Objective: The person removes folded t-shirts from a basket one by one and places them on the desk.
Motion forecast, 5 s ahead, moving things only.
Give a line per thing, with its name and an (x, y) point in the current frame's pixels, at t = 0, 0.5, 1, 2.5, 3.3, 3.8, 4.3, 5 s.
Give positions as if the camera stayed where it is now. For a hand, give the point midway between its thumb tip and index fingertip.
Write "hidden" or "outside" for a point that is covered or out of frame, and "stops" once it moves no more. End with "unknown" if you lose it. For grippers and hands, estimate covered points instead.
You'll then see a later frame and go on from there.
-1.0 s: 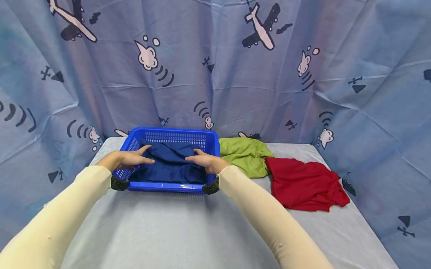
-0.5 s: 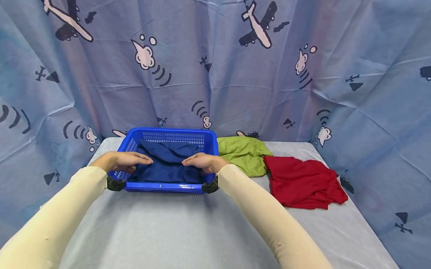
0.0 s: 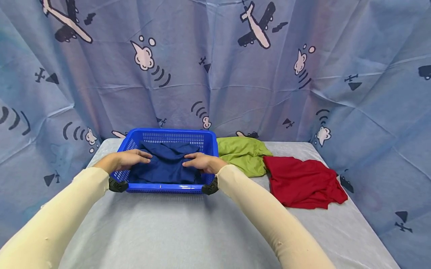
folded navy blue t-shirt: (166, 164) (166, 163) (165, 159) (173, 147) (193, 145) (208, 145) (229, 145) (250, 157)
left hand: (160, 161) (157, 157) (153, 151) (154, 137) (173, 132) (185, 132) (204, 133) (224, 147)
right hand: (191, 162) (191, 157) (194, 153) (207, 134) (230, 131) (246, 130) (263, 130) (281, 144)

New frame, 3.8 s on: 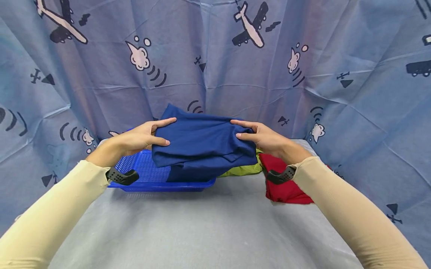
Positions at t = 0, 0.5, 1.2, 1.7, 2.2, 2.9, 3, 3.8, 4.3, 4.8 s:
folded navy blue t-shirt: (204, 143) (224, 143) (245, 154) (254, 180) (257, 193) (252, 199) stops
left hand: (181, 131) (200, 131) (220, 145) (232, 172) (235, 191) (226, 200) (226, 200) (223, 205) (223, 204) (220, 205)
right hand: (241, 128) (258, 128) (276, 141) (282, 168) (284, 185) (283, 194) stops

